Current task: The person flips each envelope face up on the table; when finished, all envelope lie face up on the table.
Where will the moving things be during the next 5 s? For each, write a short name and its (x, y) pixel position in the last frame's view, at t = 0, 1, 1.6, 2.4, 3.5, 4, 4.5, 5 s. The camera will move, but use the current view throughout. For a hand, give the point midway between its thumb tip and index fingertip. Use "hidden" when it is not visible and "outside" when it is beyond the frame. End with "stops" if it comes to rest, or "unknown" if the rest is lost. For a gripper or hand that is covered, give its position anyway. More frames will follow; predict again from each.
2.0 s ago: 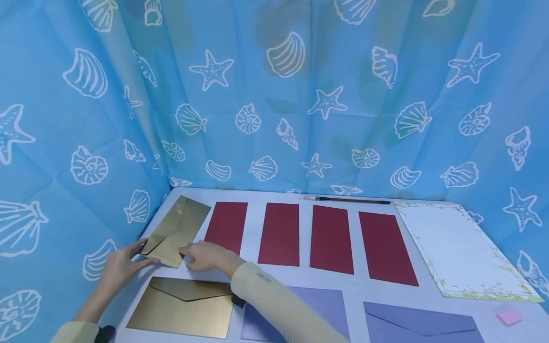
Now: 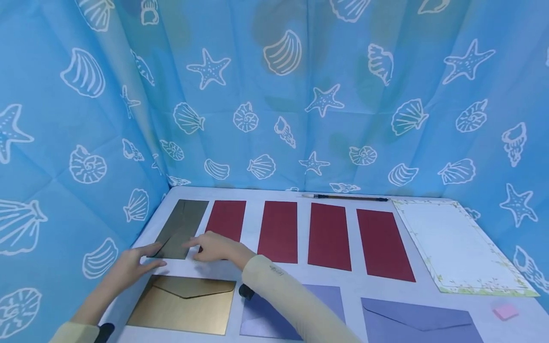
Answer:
left hand: (174, 252) (206, 257) (226, 253) (228, 247) (225, 246) (224, 243) (224, 242) (218, 242)
right hand: (196, 249) (233, 241) (249, 233) (247, 235) (249, 213) (248, 209) (246, 206) (245, 213)

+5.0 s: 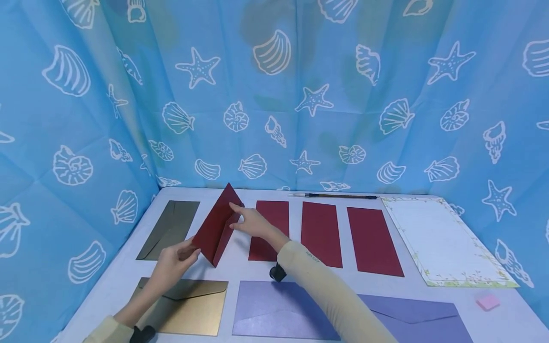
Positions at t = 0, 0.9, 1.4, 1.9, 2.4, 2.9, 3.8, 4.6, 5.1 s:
left hand: (209, 242) (206, 247) (204, 248) (211, 264) (211, 264) (224, 262) (260, 262) (274, 253) (273, 252)
right hand: (236, 213) (238, 229) (242, 226) (246, 236) (245, 235) (252, 233) (284, 227) (293, 228) (293, 230)

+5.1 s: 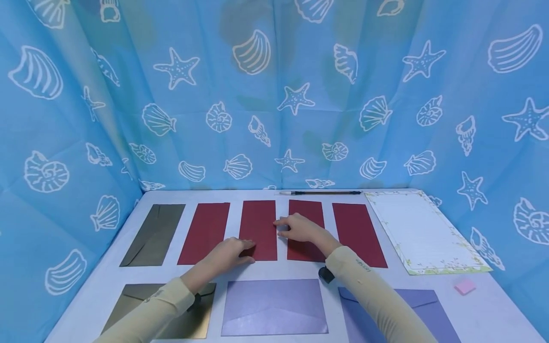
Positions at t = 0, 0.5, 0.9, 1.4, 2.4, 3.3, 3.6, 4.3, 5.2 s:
red envelope: (258, 230) (259, 231) (261, 226) (262, 217) (253, 225) (253, 229) stops
left hand: (260, 250) (260, 251) (261, 247) (257, 243) (248, 240) (240, 243) (243, 249) (246, 259) (246, 261)
right hand: (280, 228) (284, 219) (281, 214) (276, 198) (267, 207) (273, 218) (274, 217) (274, 226) (272, 227)

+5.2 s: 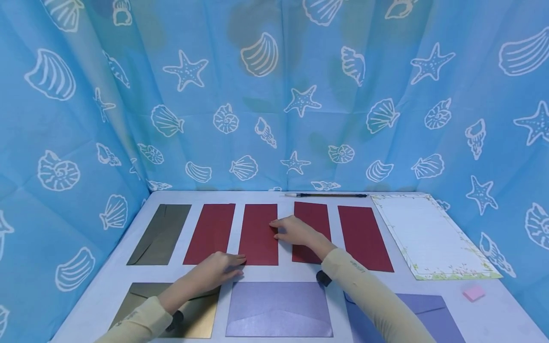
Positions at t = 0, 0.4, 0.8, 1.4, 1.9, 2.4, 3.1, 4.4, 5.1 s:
red envelope: (313, 231) (313, 231) (313, 231) (313, 231) (313, 231) (312, 232) (312, 232) (315, 212) (309, 219)
left hand: (251, 262) (259, 257) (273, 255) (294, 253) (310, 252) (313, 251) (309, 257) (316, 236) (307, 237)
right hand: (277, 228) (283, 224) (294, 221) (312, 221) (324, 221) (328, 225) (331, 221) (330, 193) (319, 195)

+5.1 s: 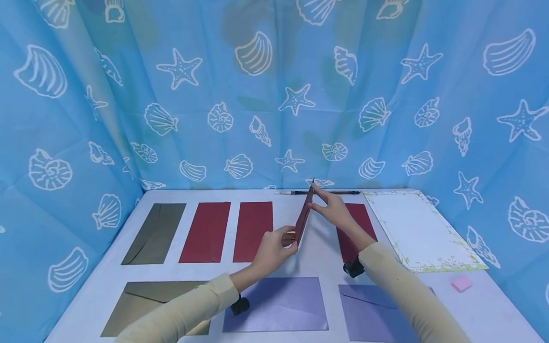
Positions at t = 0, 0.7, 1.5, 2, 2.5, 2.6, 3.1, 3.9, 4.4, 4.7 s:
red envelope: (304, 216) (295, 217) (303, 228) stops
left hand: (302, 234) (287, 226) (291, 244) (292, 246) (302, 260) (301, 261) (299, 259) (338, 259) (353, 260) (354, 255)
right hand: (313, 193) (308, 210) (315, 221) (318, 222) (321, 236) (321, 236) (322, 232) (349, 222) (363, 222) (365, 226)

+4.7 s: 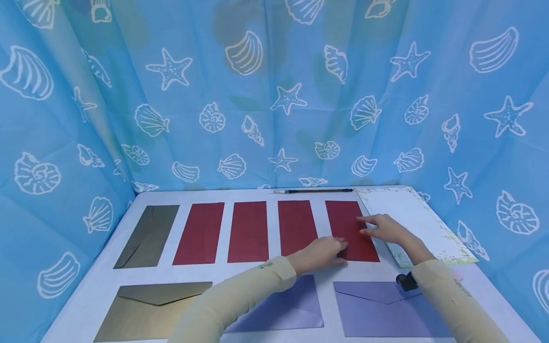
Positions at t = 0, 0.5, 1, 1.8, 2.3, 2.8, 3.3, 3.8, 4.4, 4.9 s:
red envelope: (350, 230) (350, 231) (350, 231) (352, 221) (348, 217) (348, 213) (345, 215) (345, 215) (339, 216) (340, 220)
left hand: (348, 252) (344, 255) (344, 258) (344, 239) (346, 240) (348, 236) (345, 235) (345, 236) (340, 224) (335, 228)
right hand: (358, 223) (359, 228) (360, 228) (366, 215) (360, 205) (358, 199) (352, 202) (349, 207) (346, 217) (349, 224)

